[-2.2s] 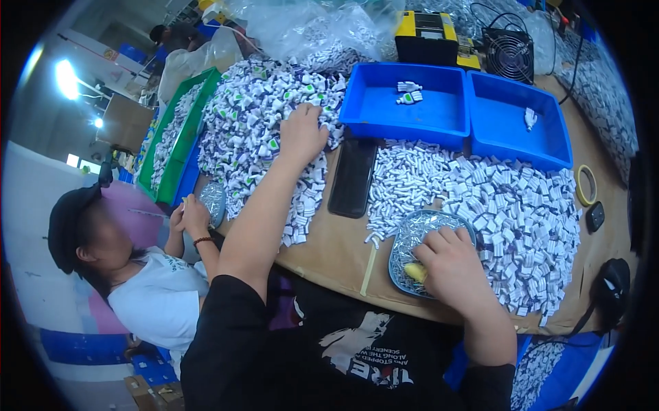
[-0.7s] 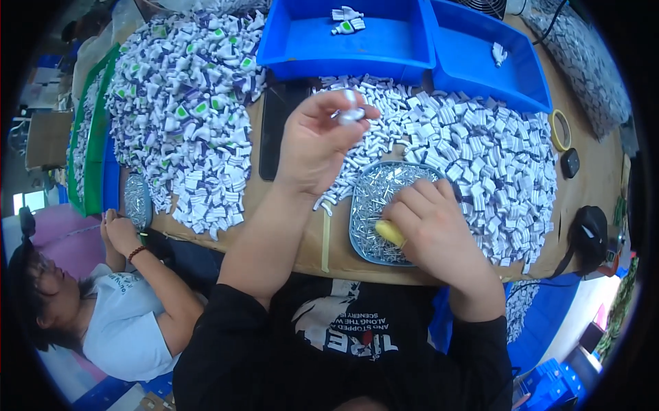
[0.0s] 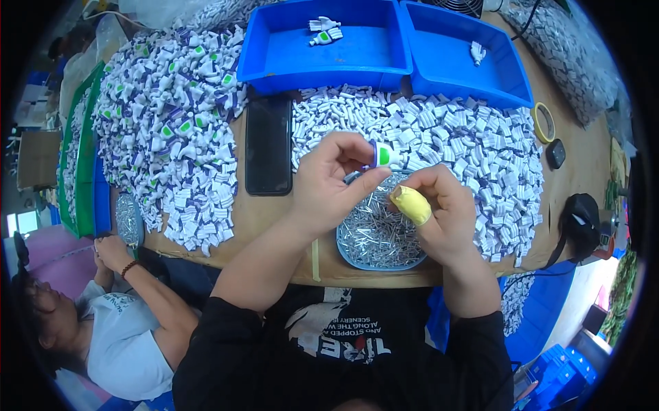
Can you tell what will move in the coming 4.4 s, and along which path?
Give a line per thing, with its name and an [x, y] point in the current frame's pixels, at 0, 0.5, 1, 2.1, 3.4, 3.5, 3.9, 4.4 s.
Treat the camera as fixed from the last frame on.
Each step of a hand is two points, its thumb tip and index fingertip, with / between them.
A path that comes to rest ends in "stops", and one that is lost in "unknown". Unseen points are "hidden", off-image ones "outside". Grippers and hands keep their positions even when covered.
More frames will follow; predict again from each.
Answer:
white toy glove palm with green patch and purple trim: [380, 155] [394, 164] [394, 160] hidden [374, 167] [377, 167] [379, 168] [390, 170]
left hand: [383, 176]/[370, 141] [384, 180]/[393, 165] [383, 185]/[393, 170] [332, 136]/[326, 129] [359, 147]/[356, 139] [361, 149]/[360, 142] [370, 157]/[362, 142] [383, 160]/[376, 153]
right hand: [403, 194]/[405, 190] [398, 189]/[404, 182] [401, 197]/[409, 184] [446, 148]/[454, 105] [372, 194]/[368, 151] [374, 192]/[370, 149] [378, 196]/[373, 155] [384, 190]/[387, 155]

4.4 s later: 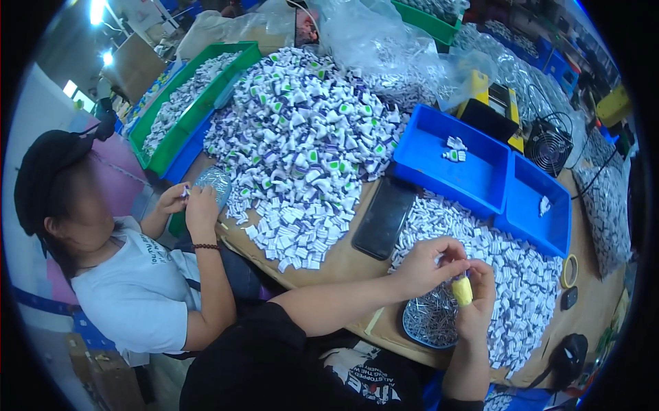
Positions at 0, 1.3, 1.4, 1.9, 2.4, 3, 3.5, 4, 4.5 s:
white toy glove palm with green patch and purple trim: [465, 273] [452, 268] [450, 266] [442, 267] [441, 272] [445, 273] [450, 285] [445, 293] [448, 294]
white toy fingers piece with purple stripes: hidden [453, 260] [452, 259] [449, 264] [449, 264] [449, 270] [453, 282] [449, 290] hidden
left hand: [466, 265]/[462, 259] [452, 249]/[458, 248] [450, 251]/[458, 249] [450, 257]/[457, 255] [448, 253]/[453, 237] [453, 257]/[449, 257] [453, 271]/[458, 286] [453, 270]/[458, 294] [457, 276]/[457, 294]
right hand: [456, 285]/[467, 263] [451, 285]/[467, 259] [450, 283]/[465, 258] [446, 285]/[456, 260] [438, 290]/[452, 256] [441, 289]/[453, 261] [446, 300]/[463, 270] [440, 308]/[455, 279] [433, 305]/[458, 282]

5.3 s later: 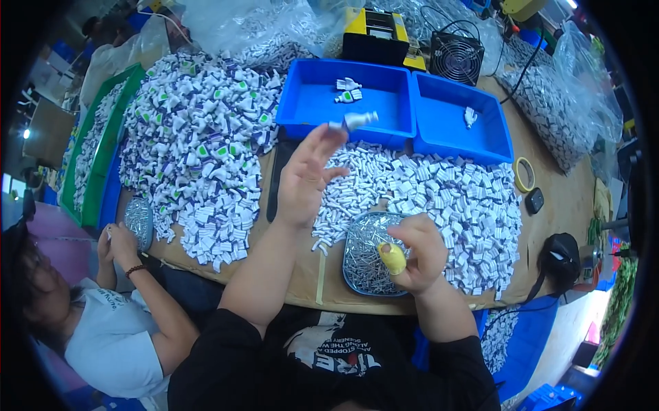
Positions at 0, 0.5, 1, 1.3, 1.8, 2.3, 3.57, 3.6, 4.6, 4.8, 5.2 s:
white toy glove palm with green patch and purple trim: [358, 120] [320, 87] stops
white toy glove palm with green patch and purple trim: hidden hidden [273, 118] [382, 177] [394, 201] [405, 203] hidden hidden hidden hidden hidden
left hand: [314, 153]/[326, 128] [285, 140]/[282, 122] [276, 113]/[273, 113] [391, 188]/[389, 177] [398, 206]/[397, 198] [399, 207]/[400, 197] [384, 204]/[390, 198] [380, 204]/[387, 198] [357, 192]/[352, 180] [360, 186]/[352, 175] [359, 179]/[356, 180]
right hand: [381, 245]/[392, 229] [378, 262]/[370, 245] [380, 258]/[373, 249] [382, 259]/[378, 253] [393, 252]/[397, 244] [411, 220]/[415, 217] [399, 219]/[395, 201] [399, 218]/[396, 200] [437, 197]/[445, 165] [440, 197]/[447, 164] [449, 192]/[458, 162]

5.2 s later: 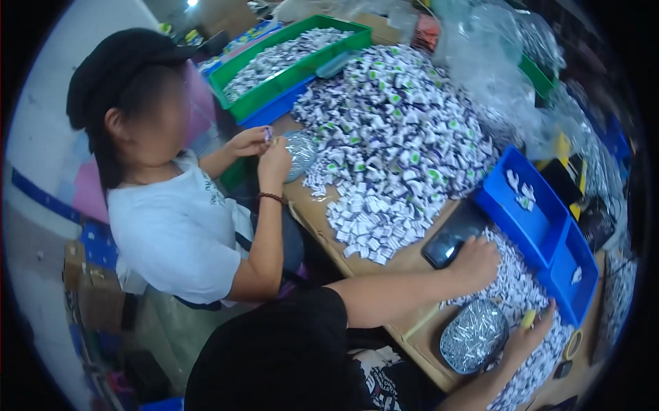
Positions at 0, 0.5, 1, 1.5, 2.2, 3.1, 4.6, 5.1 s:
white toy glove palm with green patch and purple trim: hidden [543, 310] [519, 318] [510, 308] [505, 307] [515, 308] hidden [517, 306]
white toy fingers piece with purple stripes: hidden hidden hidden hidden [484, 299] [494, 298] hidden [507, 301]
left hand: [494, 267]/[490, 266] [516, 294]/[513, 290] [517, 301]/[516, 304] [506, 303]/[509, 297] [501, 307]/[506, 298] [498, 305]/[512, 293] [503, 321]/[516, 319] [507, 310]/[516, 295]
right hand: [533, 319]/[553, 301] [525, 327]/[555, 307] [510, 330]/[537, 313] [504, 319]/[513, 295] [494, 319]/[510, 293] [507, 314]/[521, 308] [501, 328]/[523, 300] [510, 321]/[532, 299]

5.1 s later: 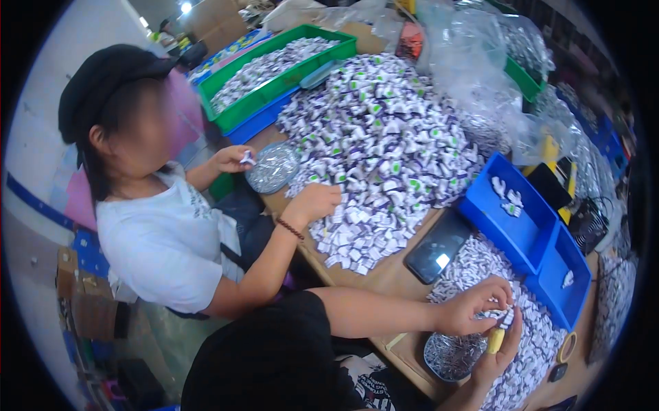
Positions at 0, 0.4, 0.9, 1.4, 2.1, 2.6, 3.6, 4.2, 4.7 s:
white toy glove palm with green patch and purple trim: [506, 317] [497, 322] [487, 324] [476, 325] [475, 331] [482, 312] [496, 208] stops
white toy glove palm with green patch and purple trim: hidden hidden hidden hidden hidden hidden [481, 188] [494, 302] [504, 316]
white toy fingers piece with purple stripes: [494, 313] hidden hidden hidden [473, 329] [476, 307] [494, 211] stops
left hand: [494, 322]/[503, 308] [497, 331]/[506, 317] [497, 317]/[490, 316] [492, 313]/[483, 312] [483, 324]/[478, 328] [483, 302]/[475, 309] [466, 192]/[470, 195] [486, 313]/[487, 304] [491, 321]/[498, 314]
right hand: [498, 332]/[521, 310] [487, 331]/[510, 315] [486, 332]/[496, 326] [475, 332]/[491, 319] [469, 334]/[485, 326] [476, 335]/[512, 315] [458, 347]/[457, 341] [481, 337]/[489, 329] [490, 334]/[496, 325]

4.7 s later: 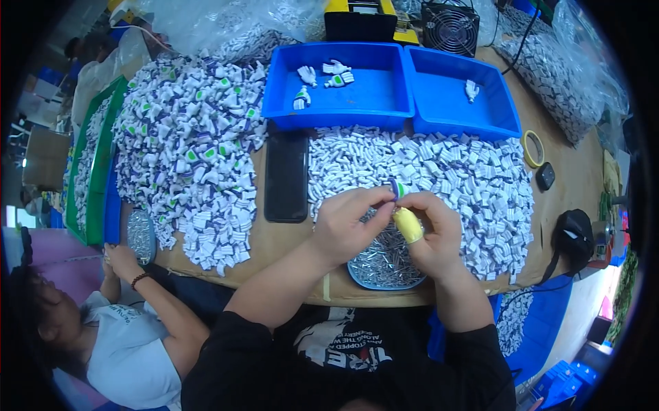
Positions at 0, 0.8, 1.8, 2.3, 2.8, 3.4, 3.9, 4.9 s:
white toy glove palm with green patch and purple trim: [398, 190] [393, 197] [385, 189] [386, 199] hidden hidden hidden [412, 194]
left hand: [390, 206]/[388, 195] [388, 216]/[390, 208] [383, 203]/[383, 198] [375, 215]/[378, 208] [329, 239]/[321, 228] [317, 256]/[322, 249] [335, 188]/[334, 182] [400, 192]/[395, 172]
right hand: [404, 216]/[402, 204] [399, 222]/[402, 209] [399, 214]/[398, 199] [395, 223]/[400, 190] [467, 181]/[468, 144] [456, 181]/[459, 143] [462, 172]/[468, 141] [413, 223]/[406, 177]

